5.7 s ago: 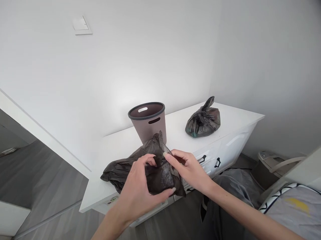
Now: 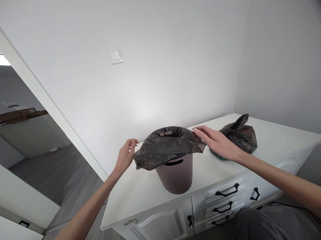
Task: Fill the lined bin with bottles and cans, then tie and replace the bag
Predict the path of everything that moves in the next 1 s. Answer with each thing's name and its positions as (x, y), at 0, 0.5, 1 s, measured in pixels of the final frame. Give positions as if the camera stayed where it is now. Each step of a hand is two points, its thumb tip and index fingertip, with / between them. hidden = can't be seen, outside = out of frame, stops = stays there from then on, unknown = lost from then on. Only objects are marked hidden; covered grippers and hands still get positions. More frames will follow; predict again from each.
thin black plastic bin liner: (168, 147) (169, 153) (172, 165)
left hand: (138, 143)/(140, 144) (145, 176)/(143, 181) (153, 217)/(161, 204)
right hand: (195, 130)/(191, 136) (207, 165)/(198, 161) (210, 173)/(204, 172)

